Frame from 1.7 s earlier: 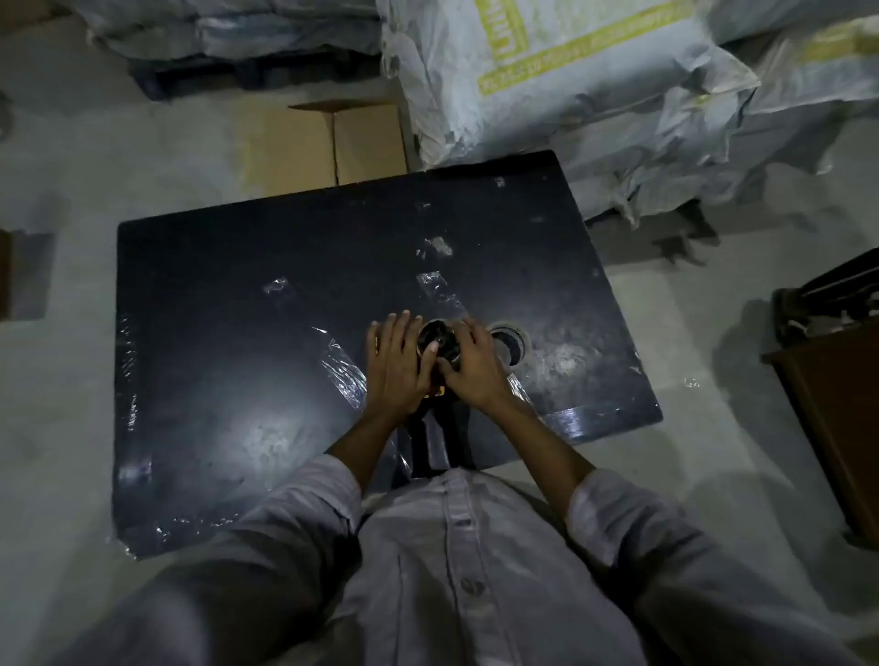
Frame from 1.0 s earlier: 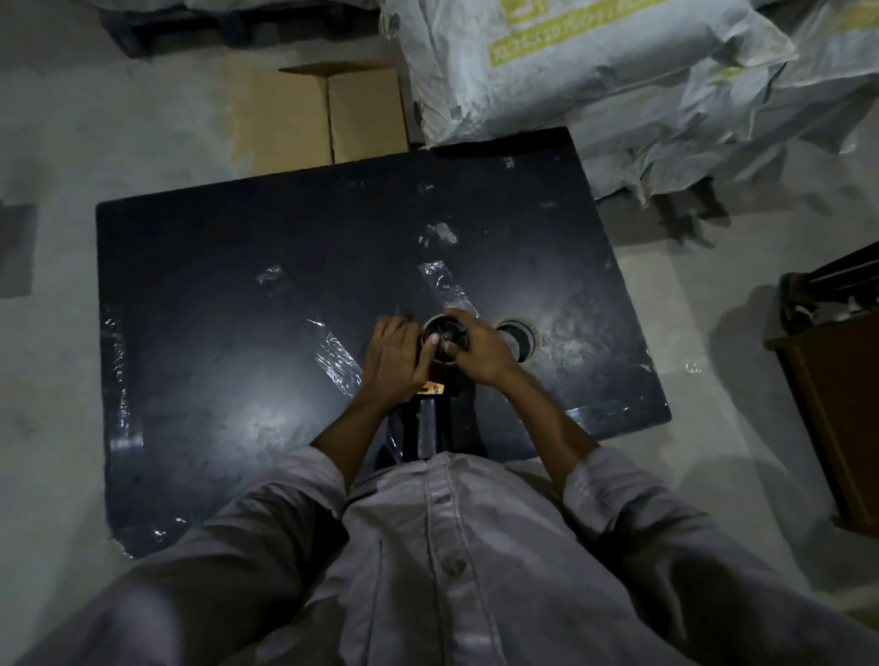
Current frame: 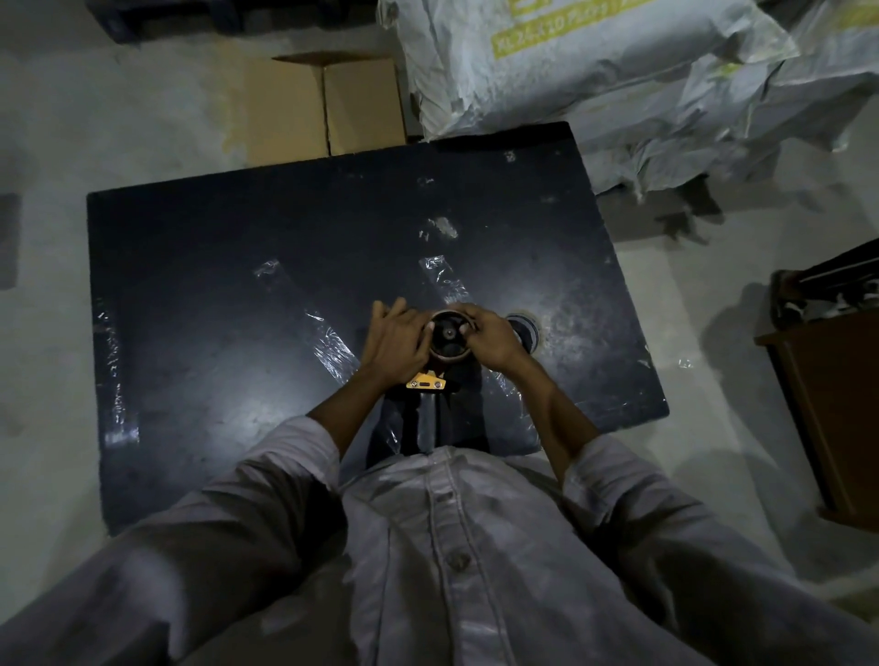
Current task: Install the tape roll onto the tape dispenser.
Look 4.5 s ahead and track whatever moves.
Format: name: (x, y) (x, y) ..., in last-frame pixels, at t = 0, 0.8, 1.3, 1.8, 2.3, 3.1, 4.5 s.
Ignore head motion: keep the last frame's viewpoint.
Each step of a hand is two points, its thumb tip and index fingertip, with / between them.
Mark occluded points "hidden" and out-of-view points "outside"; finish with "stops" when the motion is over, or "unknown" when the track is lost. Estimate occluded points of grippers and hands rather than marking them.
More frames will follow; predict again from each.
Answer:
left hand: (429, 316)/(430, 313) (436, 318)/(420, 329) (436, 323)/(428, 319) (433, 314)/(429, 321) (430, 319)/(428, 326) (431, 320)/(428, 323) (443, 334)/(426, 322)
right hand: (466, 324)/(453, 305) (457, 319)/(457, 310) (455, 324)/(460, 331) (457, 326)/(460, 324) (453, 329)/(462, 335) (450, 331)/(467, 338) (453, 327)/(471, 326)

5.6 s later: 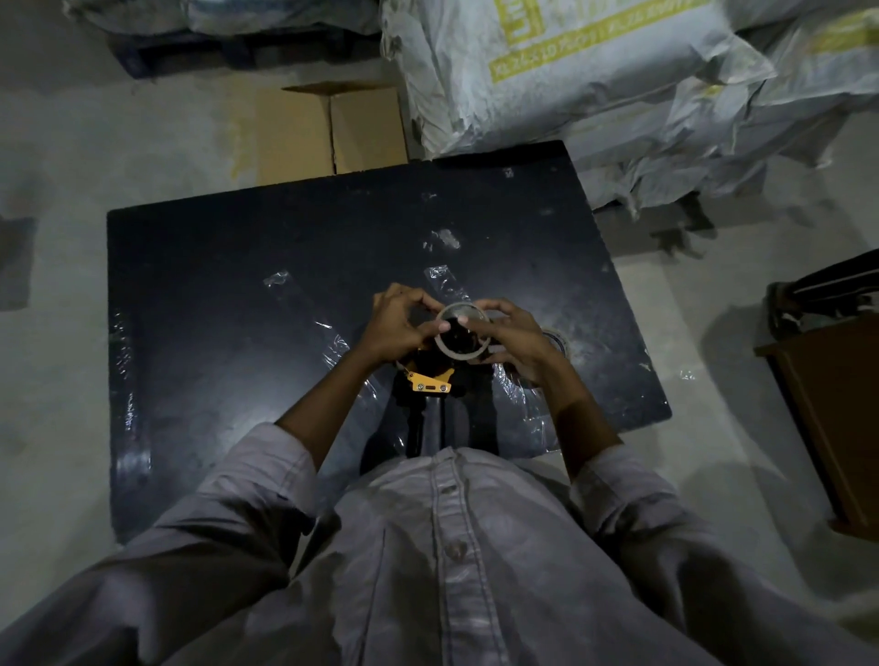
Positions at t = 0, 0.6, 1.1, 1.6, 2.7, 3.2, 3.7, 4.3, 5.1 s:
empty tape core: (463, 331) (489, 282) stops
roll of clear tape: (551, 349) (551, 349) (539, 351) (514, 322) (482, 319) (503, 290) (481, 315) (462, 330) (459, 333)
left hand: (450, 322)/(441, 309) (441, 290)/(432, 263) (462, 318)/(454, 286) (463, 314)/(465, 302) (457, 306)/(450, 298) (455, 283)/(456, 287) (431, 316)/(436, 306) (418, 322)/(419, 314) (405, 339)/(422, 301)
right hand: (464, 319)/(475, 306) (507, 282)/(510, 285) (520, 367)/(537, 301) (493, 343)/(518, 283) (475, 314)/(497, 268) (466, 297)/(505, 234) (455, 336)/(483, 263) (438, 351)/(463, 282) (437, 346)/(465, 286)

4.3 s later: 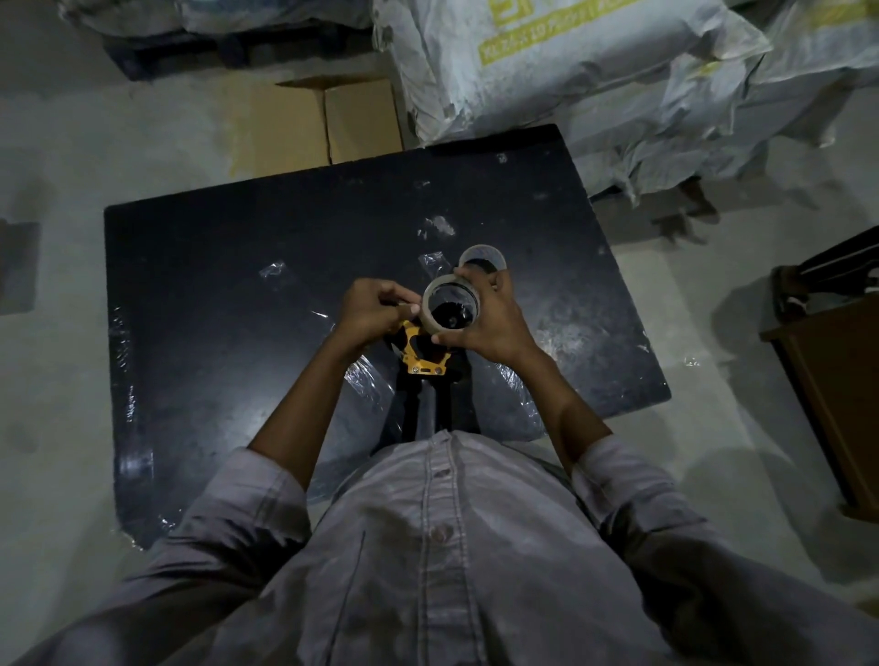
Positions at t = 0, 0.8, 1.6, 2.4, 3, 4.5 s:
left hand: (413, 308)/(414, 299) (400, 325)/(417, 286) (428, 274)/(422, 257) (427, 303)/(434, 291) (438, 295)/(445, 281) (435, 309)/(432, 292)
right hand: (433, 335)/(457, 266) (432, 330)/(459, 271) (475, 274)/(482, 263) (461, 318)/(474, 312) (469, 311)/(480, 303) (465, 328)/(479, 322)

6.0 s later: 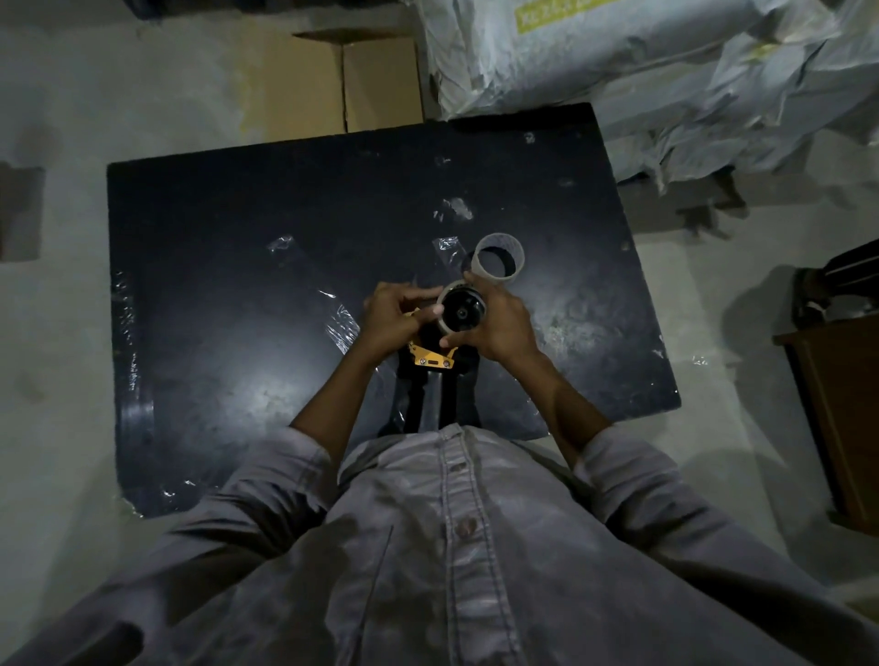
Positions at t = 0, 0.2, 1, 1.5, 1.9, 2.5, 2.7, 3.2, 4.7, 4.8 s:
left hand: (441, 301)/(441, 285) (442, 309)/(441, 284) (443, 262)/(439, 278) (455, 272)/(428, 308) (442, 271)/(419, 304) (430, 260)/(420, 287) (428, 263)/(419, 288) (435, 258)/(424, 287) (421, 257)/(408, 275) (418, 258)/(407, 273)
right hand: (439, 342)/(468, 271) (438, 342)/(469, 272) (459, 287)/(485, 267) (481, 281)/(471, 300) (474, 277)/(474, 296) (487, 284)/(490, 300) (484, 291)/(485, 308) (482, 283)/(466, 296) (502, 276)/(504, 291) (503, 278)/(507, 290)

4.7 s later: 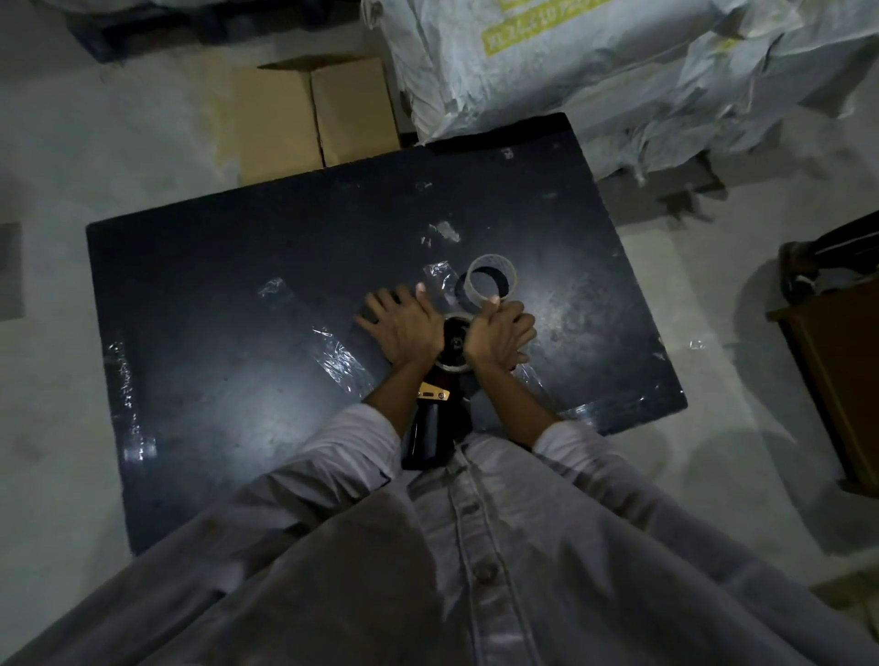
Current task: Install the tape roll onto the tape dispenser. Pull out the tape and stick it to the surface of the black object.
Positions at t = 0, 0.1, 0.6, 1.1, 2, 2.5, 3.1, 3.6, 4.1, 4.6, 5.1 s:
yellow and black tape dispenser: (435, 378) (436, 378) (437, 384) (436, 384) (442, 388) (440, 381) (427, 369) stops
left hand: (413, 285)/(401, 303) (410, 287)/(400, 301) (424, 288)/(396, 272) (429, 289)/(410, 290) (421, 298)/(417, 321) (426, 293)/(415, 312) (397, 311)/(410, 298) (388, 327)/(401, 311) (409, 347)/(418, 319) (426, 343)/(421, 328) (407, 347)/(421, 334)
right hand: (496, 295)/(499, 308) (497, 297)/(502, 307) (486, 289)/(496, 273) (482, 288)/(488, 272) (478, 302)/(486, 282) (473, 289)/(478, 282) (494, 315)/(490, 324) (457, 329)/(462, 319) (429, 371)/(456, 301) (445, 372)/(452, 303) (447, 372)/(450, 297)

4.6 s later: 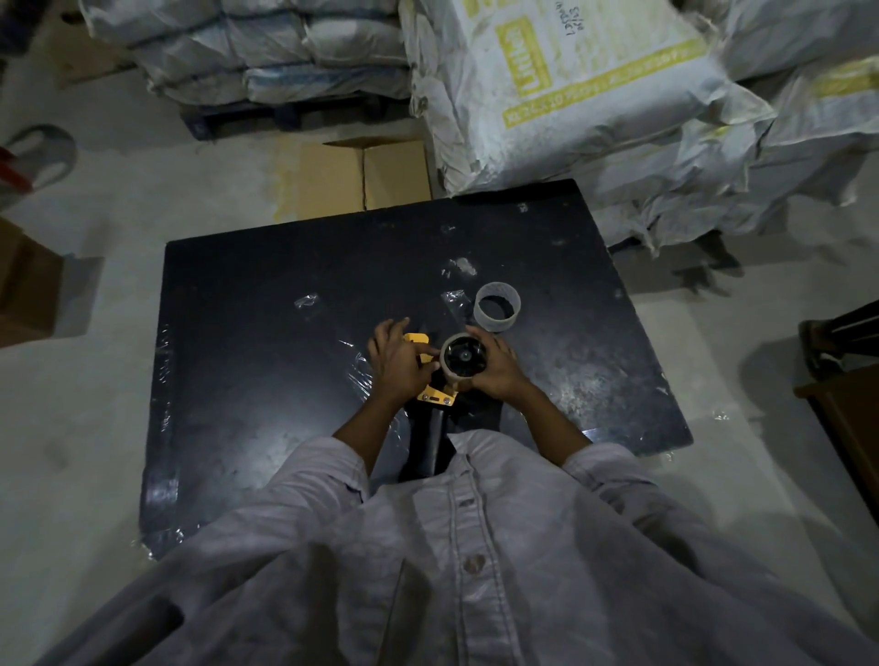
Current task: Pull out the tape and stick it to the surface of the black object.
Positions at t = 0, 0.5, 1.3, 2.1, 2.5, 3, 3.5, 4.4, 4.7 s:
roll of clear tape: (463, 357) (464, 357) (461, 358) (464, 358) (463, 359) (467, 360) (467, 360) (444, 350) (439, 351)
left hand: (439, 363)/(435, 349) (421, 364)/(434, 353) (406, 376)/(406, 369) (442, 375)/(433, 361) (441, 365)/(432, 366) (439, 356)/(435, 352) (436, 364)/(432, 356) (426, 369)/(420, 368) (416, 384)/(415, 378)
right hand: (453, 387)/(465, 327) (455, 387)/(463, 321) (434, 408)/(456, 398) (441, 408)/(461, 399) (441, 409)/(457, 388) (427, 425)/(452, 455) (434, 431)/(453, 445) (449, 411)/(465, 430) (446, 410)/(461, 431)

